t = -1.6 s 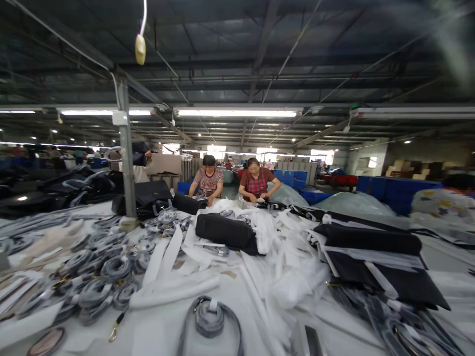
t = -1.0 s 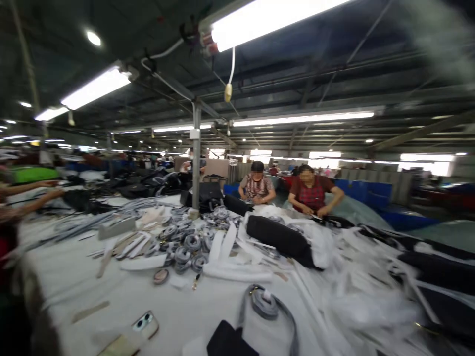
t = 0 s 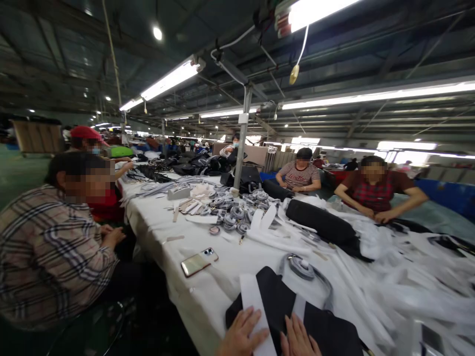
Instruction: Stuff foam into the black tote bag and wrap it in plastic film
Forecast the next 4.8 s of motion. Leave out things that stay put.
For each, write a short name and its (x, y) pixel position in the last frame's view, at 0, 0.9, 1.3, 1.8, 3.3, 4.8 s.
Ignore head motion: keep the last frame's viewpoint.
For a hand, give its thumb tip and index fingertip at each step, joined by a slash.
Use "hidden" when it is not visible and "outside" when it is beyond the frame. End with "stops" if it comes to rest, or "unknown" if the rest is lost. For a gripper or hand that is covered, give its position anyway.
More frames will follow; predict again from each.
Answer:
black tote bag: (297, 318) (297, 318) (297, 318) (297, 318) (287, 308) (279, 332)
white foam strip: (254, 309) (208, 290) (216, 288) (237, 282) (249, 259) hidden
left hand: (258, 349)/(269, 330) (196, 286)/(196, 282) (204, 278)/(201, 275) (229, 286)/(225, 283) (244, 267)/(245, 270) unknown
right hand: (286, 336)/(284, 317) (282, 335)/(285, 313) (285, 335)/(280, 319) (273, 296)/(270, 302) (248, 283)/(248, 293) (249, 292)/(257, 285)

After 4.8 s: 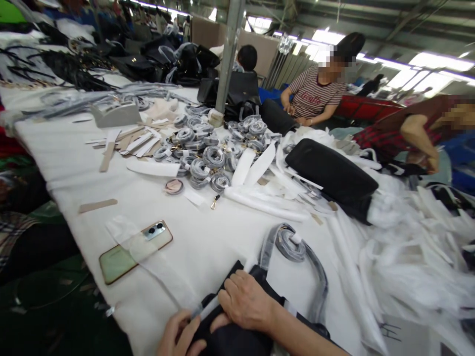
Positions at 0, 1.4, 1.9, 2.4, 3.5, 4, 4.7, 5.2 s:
black tote bag: (249, 328) (266, 303) (266, 303) (266, 303) (233, 336) (236, 335) (247, 343) (267, 338)
white foam strip: hidden (376, 311) (378, 299) outside outside outside outside outside

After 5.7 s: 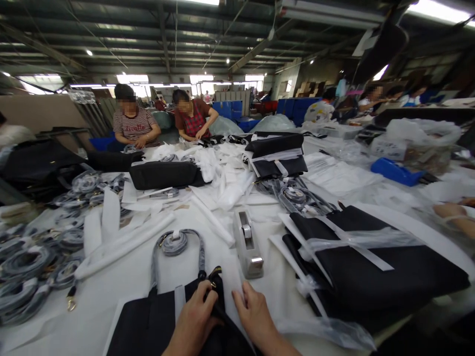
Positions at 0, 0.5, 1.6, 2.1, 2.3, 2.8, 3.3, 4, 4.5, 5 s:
black tote bag: (172, 322) (169, 325) (172, 328) outside stops
clear plastic film strip: (312, 328) (312, 328) (312, 328) outside outside outside outside outside outside outside
left hand: (209, 313)/(217, 298) (205, 314)/(215, 302) (210, 284)/(215, 270) outside outside outside/(138, 341) outside/(199, 324) (197, 354)/(200, 316) outside/(193, 324) outside
right hand: (235, 289)/(241, 300) (232, 294)/(233, 300) (199, 326)/(200, 292) unknown

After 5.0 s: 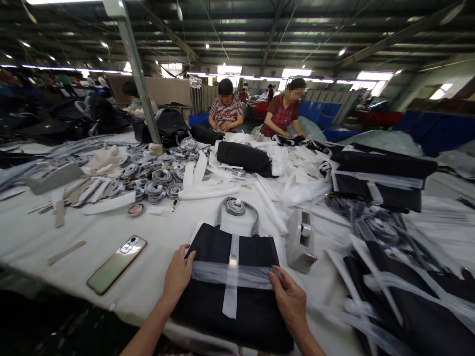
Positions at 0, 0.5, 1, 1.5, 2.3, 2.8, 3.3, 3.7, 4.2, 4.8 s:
clear plastic film strip: (230, 276) (234, 278) (231, 281) (239, 285) (233, 280) (231, 274) stops
left hand: (193, 252)/(191, 245) (204, 257)/(202, 245) (273, 326)/(278, 287) (273, 323)/(283, 294) (271, 326)/(283, 296) (278, 328)/(285, 293) (277, 329)/(286, 301) (255, 295)/(269, 297) (232, 268)/(237, 272) (225, 269)/(224, 262)
right hand: (272, 273)/(272, 267) (276, 278)/(274, 266) (285, 284)/(283, 273) (329, 295)/(319, 305) (286, 252)/(286, 279) (289, 244)/(292, 273) (267, 249)/(266, 270) (275, 256)/(271, 272) (248, 270)/(252, 290) (241, 281)/(243, 286)

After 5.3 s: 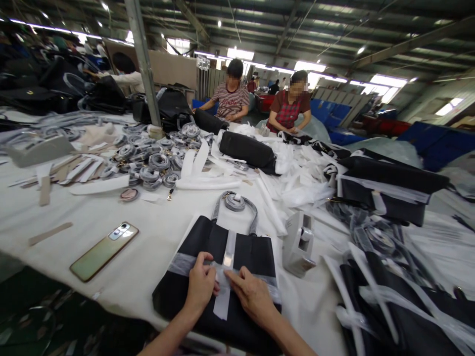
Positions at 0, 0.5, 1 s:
left hand: (214, 267)/(212, 259) (225, 299)/(234, 275) (215, 301)/(221, 271)

